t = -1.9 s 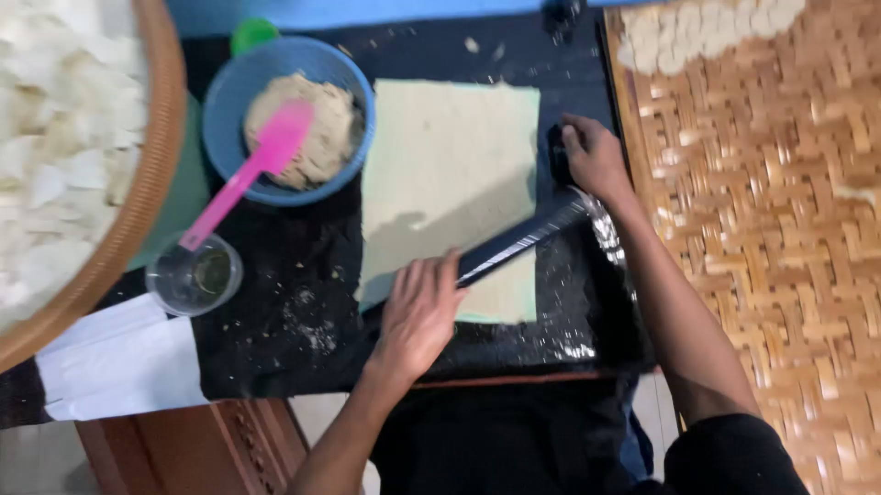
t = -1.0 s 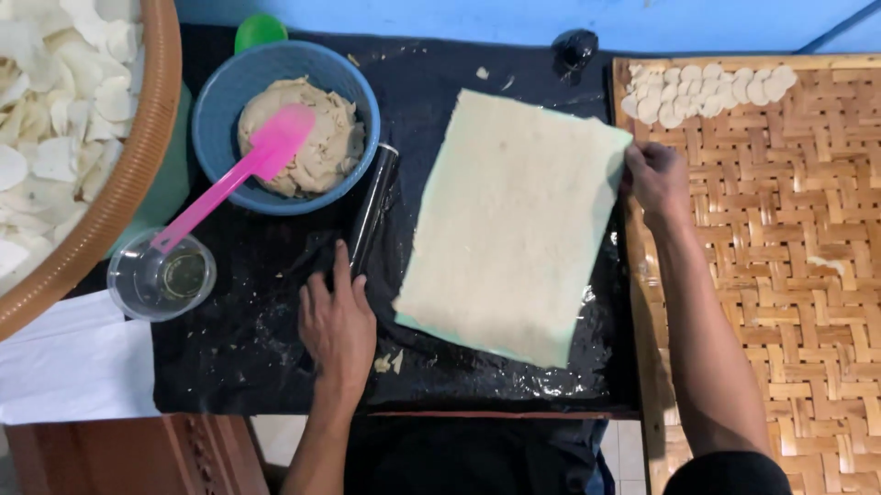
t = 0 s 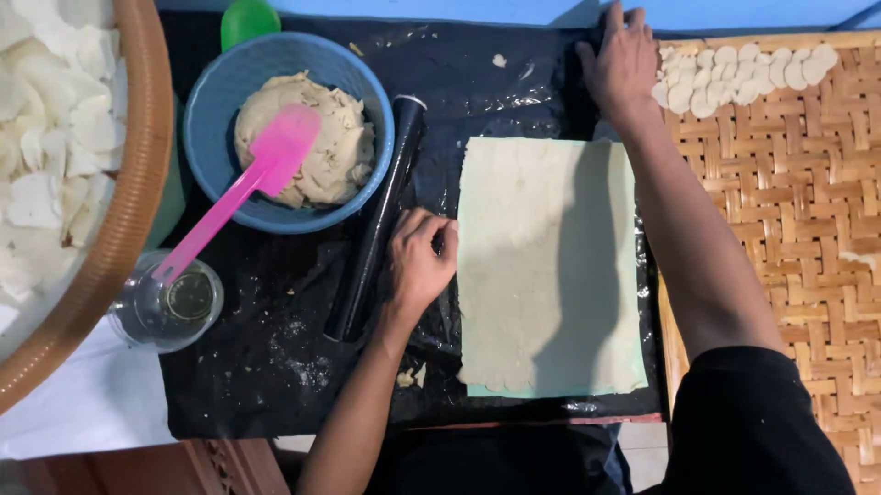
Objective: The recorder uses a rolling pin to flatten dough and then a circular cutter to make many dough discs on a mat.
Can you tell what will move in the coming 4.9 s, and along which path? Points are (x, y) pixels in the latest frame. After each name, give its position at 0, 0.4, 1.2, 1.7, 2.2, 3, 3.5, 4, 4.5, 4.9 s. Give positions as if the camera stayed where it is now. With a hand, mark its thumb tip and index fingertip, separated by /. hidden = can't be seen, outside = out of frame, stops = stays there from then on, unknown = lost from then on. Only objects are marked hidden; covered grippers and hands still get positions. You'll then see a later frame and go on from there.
small black round cutter: (596, 39) (494, 150) (470, 163) (488, 168) (513, 173) (505, 208) (504, 192) (530, 203) (606, 206) (578, 184)
left hand: (451, 223)/(448, 226) (449, 225)/(444, 223) (450, 229)/(452, 220) (449, 229)/(449, 222) (447, 225)/(446, 206) (437, 203)/(454, 176) stops
right hand: (584, 49)/(613, 5) (506, 145)/(539, 126) (466, 175)/(486, 144) (470, 172)/(495, 152) (506, 164)/(533, 140) (494, 217)/(526, 195) (486, 199)/(518, 179) (485, 201)/(512, 168) (547, 213)/(572, 181) (532, 204)/(560, 179)

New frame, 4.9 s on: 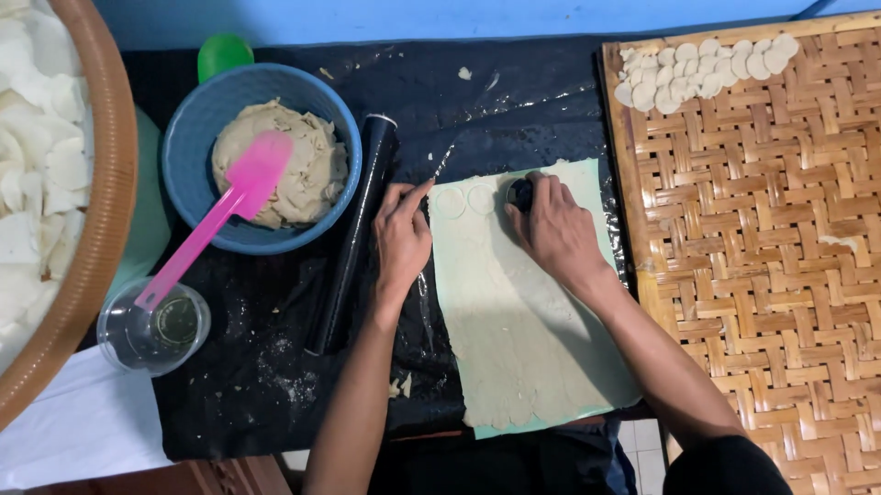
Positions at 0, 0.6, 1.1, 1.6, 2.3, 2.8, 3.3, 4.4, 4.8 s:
small black round cutter: (522, 194) (509, 191) (542, 177) (548, 187) (539, 182) (593, 171) (576, 178) (470, 232) (448, 228)
right hand: (511, 208)/(536, 181) (492, 206)/(515, 182) (518, 186)/(545, 176) (532, 200)/(560, 170) (524, 192)/(553, 180) (571, 182)/(603, 174) (555, 184)/(589, 178) (455, 249)/(480, 217) (437, 237)/(464, 208)

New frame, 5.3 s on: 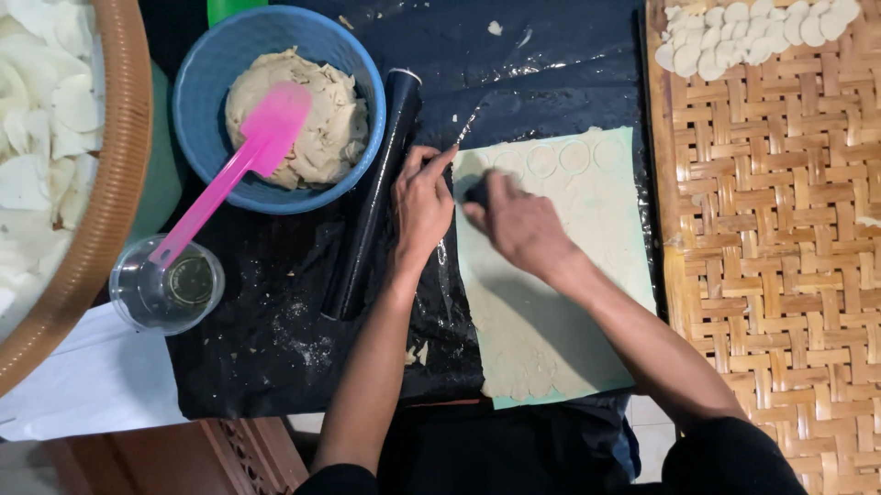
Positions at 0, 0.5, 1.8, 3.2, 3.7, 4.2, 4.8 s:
small black round cutter: (479, 194) (506, 195) (537, 193) (572, 188) (570, 192) (565, 191) (562, 195)
right hand: (467, 207)/(492, 182) (494, 209)/(520, 182) (521, 201)/(548, 178) (555, 184)/(588, 184) (551, 197)/(582, 183) stops

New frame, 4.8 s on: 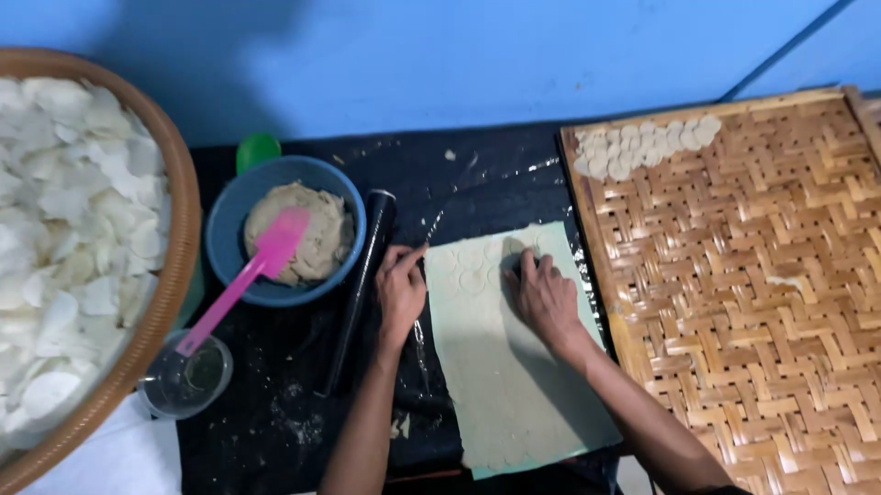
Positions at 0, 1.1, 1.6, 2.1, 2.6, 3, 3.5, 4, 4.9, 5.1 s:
small black round cutter: (518, 269) (555, 262) (573, 252) (443, 306) (443, 307) (481, 306) (473, 300) (471, 302) (522, 298) (513, 295)
left hand: (412, 266)/(425, 246) (412, 264)/(427, 243) (409, 264)/(423, 242) (408, 264)/(421, 238) (409, 264)/(422, 241) (409, 264)/(422, 239) (409, 262)/(423, 238) (407, 261)/(421, 239) (430, 246)/(435, 238) (431, 248)/(435, 238)
right hand: (508, 273)/(528, 257) (539, 260)/(565, 260) (557, 253)/(579, 248) (430, 317)/(449, 290) (427, 322)/(446, 302) (465, 313)/(488, 294) (457, 307)/(483, 292) (459, 308)/(481, 289) (507, 305)/(532, 284) (499, 305)/(521, 282)

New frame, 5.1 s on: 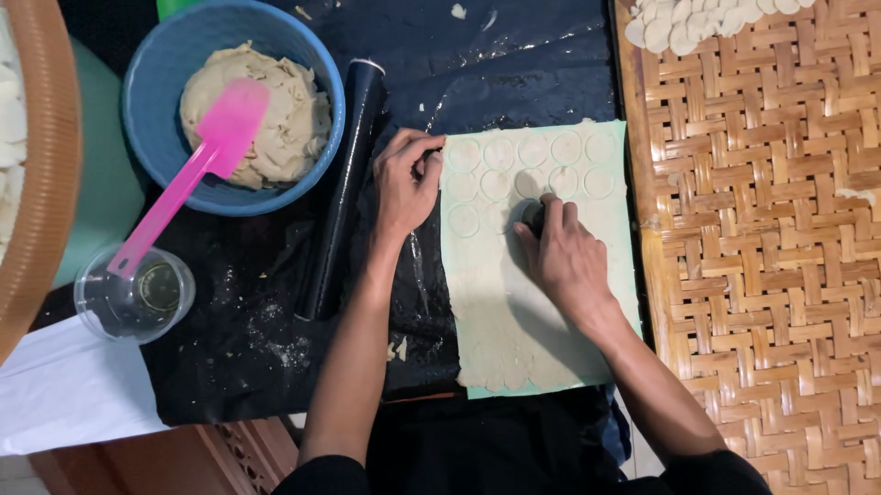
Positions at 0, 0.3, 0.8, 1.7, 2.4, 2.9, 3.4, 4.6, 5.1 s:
small black round cutter: (535, 216) (527, 215) (529, 214) (532, 212) (564, 212) (552, 197) (550, 196) (583, 198) (580, 234)
left hand: (436, 153)/(442, 140) (437, 154)/(443, 139) (435, 138)/(436, 134) (440, 136)/(438, 137) (427, 127)/(425, 126) (430, 126)/(428, 129) (428, 125)/(425, 127) stops
right hand: (517, 228)/(546, 200) (516, 215)/(549, 198) (511, 220)/(540, 197) (514, 216)/(545, 199) (548, 215)/(585, 192) (538, 198)/(573, 197) (535, 202)/(567, 192) (568, 195)/(600, 192) (560, 240)/(588, 230)

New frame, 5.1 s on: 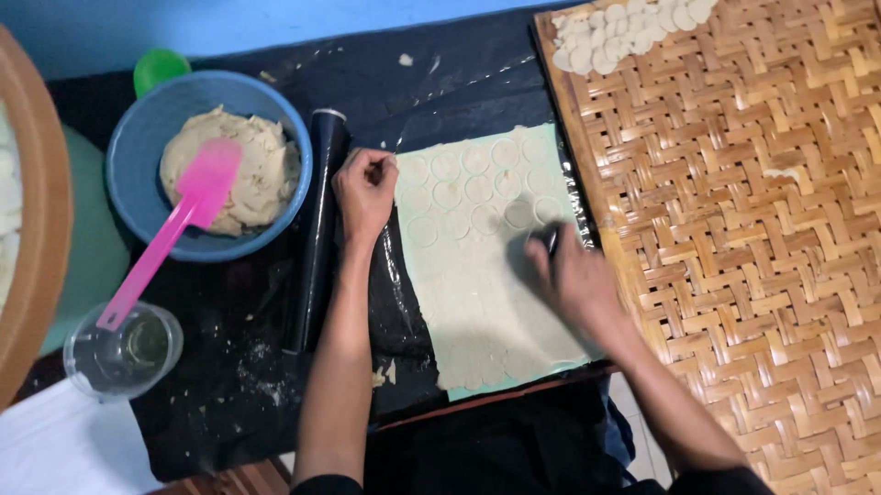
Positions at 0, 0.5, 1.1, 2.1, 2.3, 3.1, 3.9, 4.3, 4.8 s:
dough sheet on green mat: (496, 261) (493, 256) (482, 222) stops
small black round cutter: (546, 239) (530, 396) (472, 267) (409, 231) (408, 229) (437, 227) (436, 229) (480, 222) (468, 219)
left hand: (391, 158)/(388, 159) (391, 150)/(389, 152) (364, 140)/(376, 125) (372, 141)/(380, 126) stops
right hand: (530, 247)/(554, 235) (522, 411)/(537, 382) (456, 277)/(483, 260) (395, 235)/(421, 215) (396, 241)/(420, 218) (418, 237)/(446, 214) (426, 237)/(448, 213) (467, 229)/(495, 204) (454, 227)/(477, 203)

